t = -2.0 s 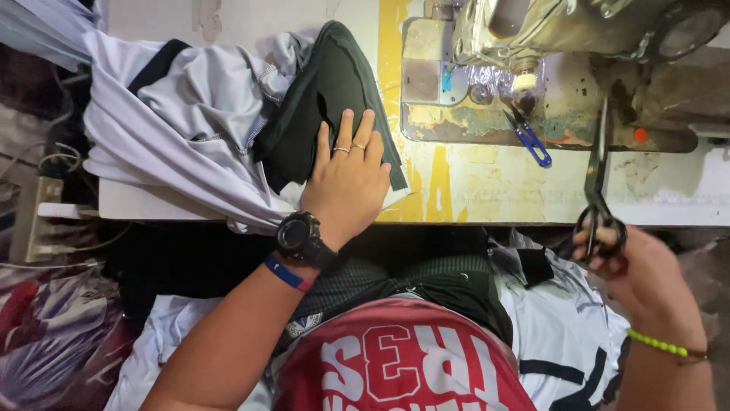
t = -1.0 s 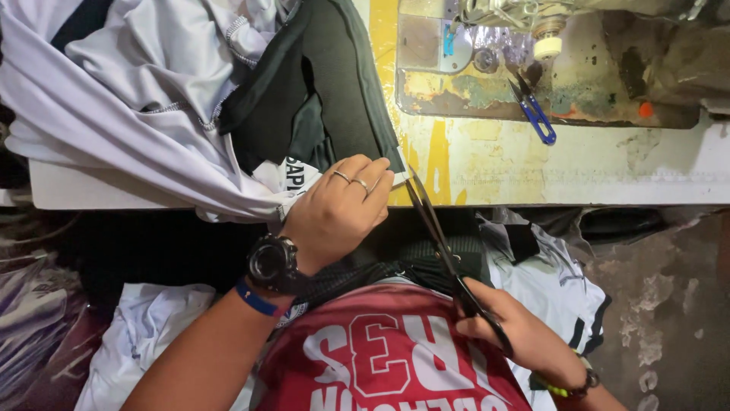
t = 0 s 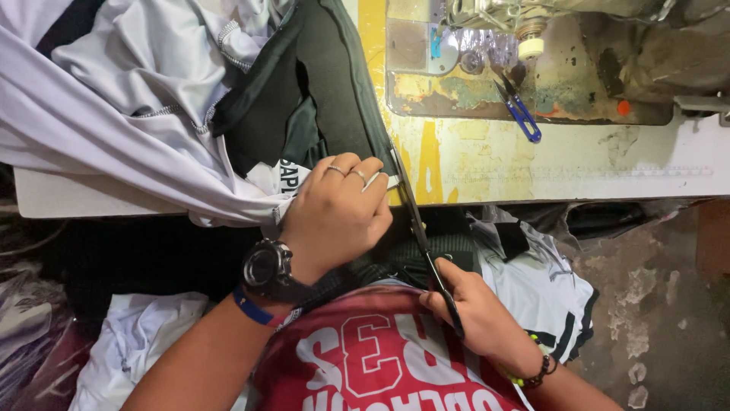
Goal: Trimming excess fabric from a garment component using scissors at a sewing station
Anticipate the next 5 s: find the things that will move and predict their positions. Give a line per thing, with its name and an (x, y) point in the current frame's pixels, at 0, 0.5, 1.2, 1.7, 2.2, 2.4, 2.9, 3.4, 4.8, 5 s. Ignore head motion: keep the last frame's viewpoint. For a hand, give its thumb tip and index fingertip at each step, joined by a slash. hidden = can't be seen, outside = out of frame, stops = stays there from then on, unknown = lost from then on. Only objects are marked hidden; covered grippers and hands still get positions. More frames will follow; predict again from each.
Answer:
large black-handled scissors: (421, 237) (422, 236) (421, 235) (423, 235) (417, 221) (414, 212) (414, 215) (414, 219) (411, 206) (413, 211)
left hand: (379, 189)/(371, 199) (366, 142)/(370, 97) (364, 143)/(369, 97) (366, 144)/(370, 97) (365, 145)/(369, 96) (365, 146)/(369, 96) (366, 146)/(369, 96) (374, 135)/(370, 86) (365, 141)/(348, 78) (366, 141)/(348, 77)
right hand: (425, 296)/(444, 298) (425, 296)/(450, 299) (424, 296)/(441, 303) (427, 298)/(443, 304) (419, 275)/(438, 275) (417, 268)/(435, 267) (417, 269)/(434, 273) (419, 271)/(438, 276) (414, 267)/(436, 265) (416, 271)/(436, 271)

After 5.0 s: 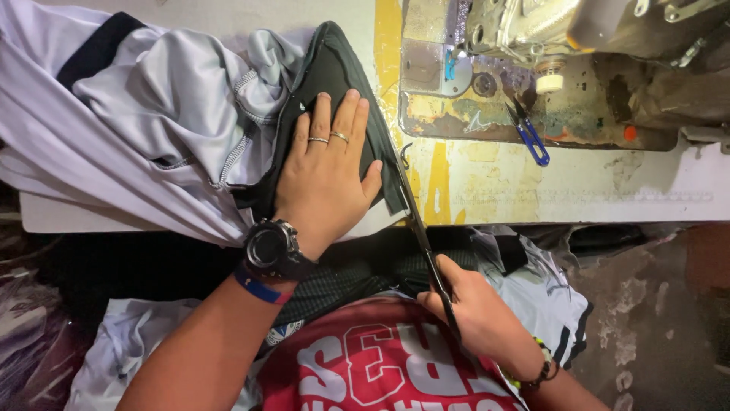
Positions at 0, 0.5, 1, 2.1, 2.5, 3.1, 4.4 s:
large black-handled scissors: (421, 234) (421, 236) (421, 235) (421, 221) (417, 216) (416, 236) (439, 244)
white shirt with black collar: (205, 132) (206, 132) (204, 131) (201, 131) (217, 127) (216, 151) (212, 149)
left hand: (378, 164)/(363, 101) (378, 164)/(362, 102) (377, 165)/(362, 102) (377, 165)/(362, 102) (379, 175)/(367, 113) (367, 154)/(357, 104) (366, 159)/(348, 102)
right hand: (423, 294)/(443, 295) (427, 294)/(446, 297) (428, 295)/(445, 299) (424, 262)/(440, 266) (424, 269)/(438, 271) (427, 297)/(448, 301) (457, 314)/(468, 309)

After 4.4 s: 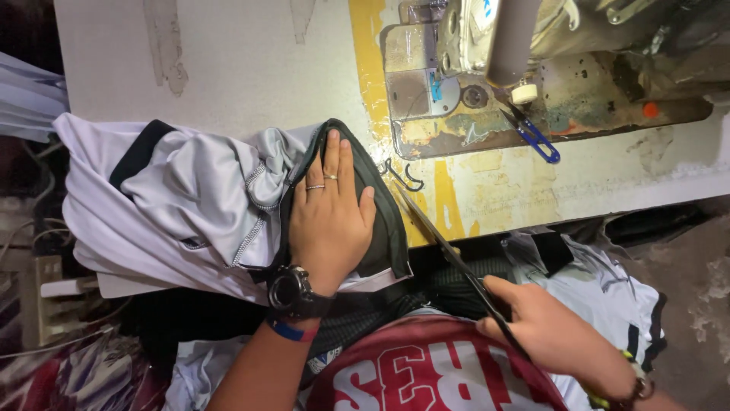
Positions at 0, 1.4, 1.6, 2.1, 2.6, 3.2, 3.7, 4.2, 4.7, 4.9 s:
large black-handled scissors: (456, 258) (435, 253) (434, 246) (432, 247) (441, 259) (430, 250) (424, 235) (423, 235) (464, 246) (489, 256)
right hand: (485, 327)/(496, 321) (451, 305)/(469, 298) (444, 296)/(463, 288) (446, 296)/(463, 294) (457, 312)/(474, 308) (446, 298)/(463, 298) (436, 282)/(453, 279) (443, 280)/(449, 281) (481, 307)/(487, 309) (495, 320)/(529, 329)

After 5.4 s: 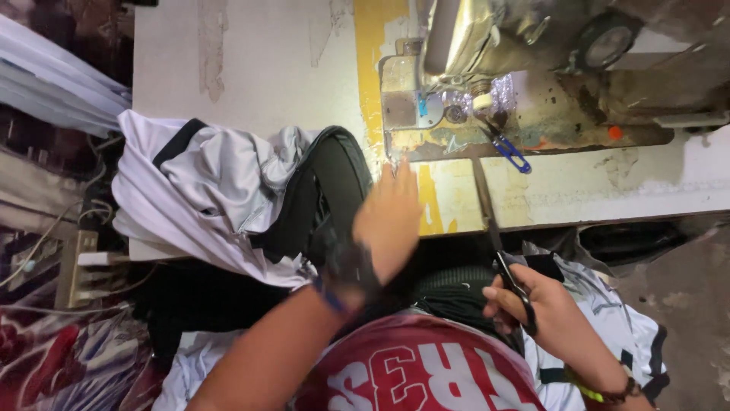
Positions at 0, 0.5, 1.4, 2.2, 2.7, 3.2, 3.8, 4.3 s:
large black-handled scissors: (497, 245) (556, 244) (563, 161) (551, 144) (551, 144) (551, 144) (550, 146) (561, 186)
white shirt with black collar: (240, 194) (240, 194) (238, 207) (203, 222) (231, 207) (233, 204) stops
left hand: (416, 204)/(411, 172) (478, 221)/(468, 171) (280, 210)/(274, 209) (68, 259)/(63, 250) (318, 104)/(326, 113) (363, 185)/(352, 150) (373, 194)/(341, 145) (369, 206)/(341, 153)
right hand: (490, 291)/(499, 301) (539, 288)/(541, 306) (543, 194)/(578, 205) (316, 260)/(302, 245) (360, 240)/(375, 263) (366, 235)/(375, 256) (544, 195)/(562, 185) (572, 221)/(557, 215)

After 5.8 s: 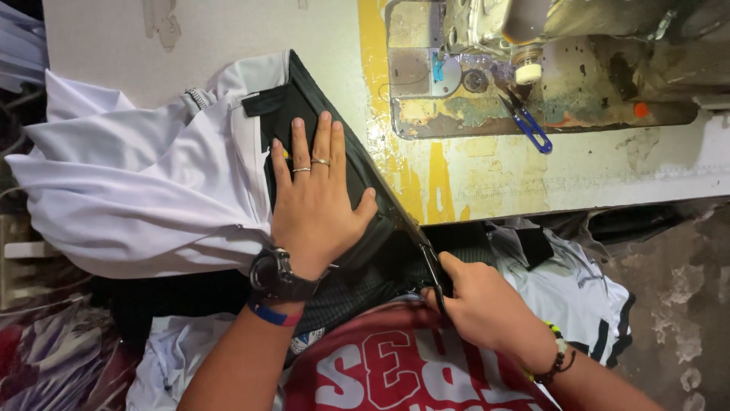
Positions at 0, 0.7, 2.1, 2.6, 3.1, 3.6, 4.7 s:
large black-handled scissors: (422, 242) (428, 237) (459, 234) (461, 276) (417, 241) (409, 231) (429, 230)
white shirt with black collar: (200, 177) (203, 176) (214, 193) (213, 191) (217, 191) (213, 186) (209, 200)
left hand: (372, 193)/(336, 124) (373, 192)/(335, 123) (373, 207)/(346, 155) (348, 180)/(320, 124) stops
right hand: (430, 292)/(451, 291) (433, 284)/(448, 285) (460, 292)/(473, 296) (474, 330)/(497, 330) (430, 288)/(437, 285) (418, 281)/(437, 277) (430, 275)/(446, 278)

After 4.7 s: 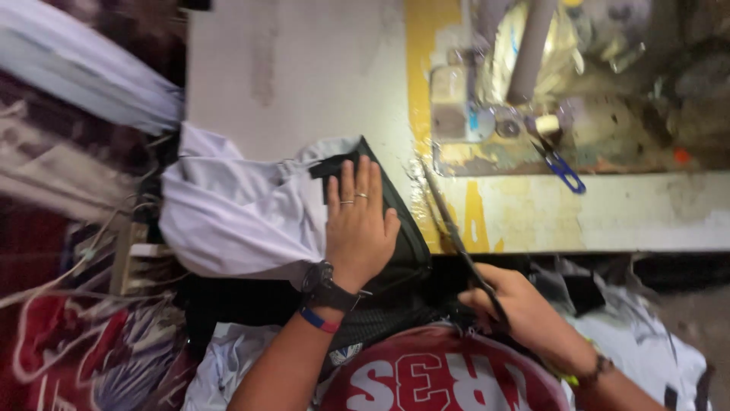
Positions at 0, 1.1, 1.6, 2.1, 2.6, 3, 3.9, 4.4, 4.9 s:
large black-handled scissors: (462, 251) (542, 282) (484, 289) (449, 269) (448, 269) (442, 258) (436, 246) (549, 279) (657, 292)
left hand: (392, 208)/(376, 163) (375, 159)/(370, 136) (389, 212)/(370, 165) (387, 211)/(370, 164) (388, 212)/(369, 163) (388, 211)/(369, 162) (388, 210)/(368, 163) (378, 168)/(377, 135) (521, 345)/(519, 318)
right hand: (464, 295)/(478, 299) (536, 341)/(557, 355) (498, 342)/(517, 343) (460, 317)/(477, 312) (459, 313)/(474, 314) (450, 299)/(465, 301) (431, 275)/(453, 285) (538, 337)/(560, 354) (627, 341)/(641, 369)

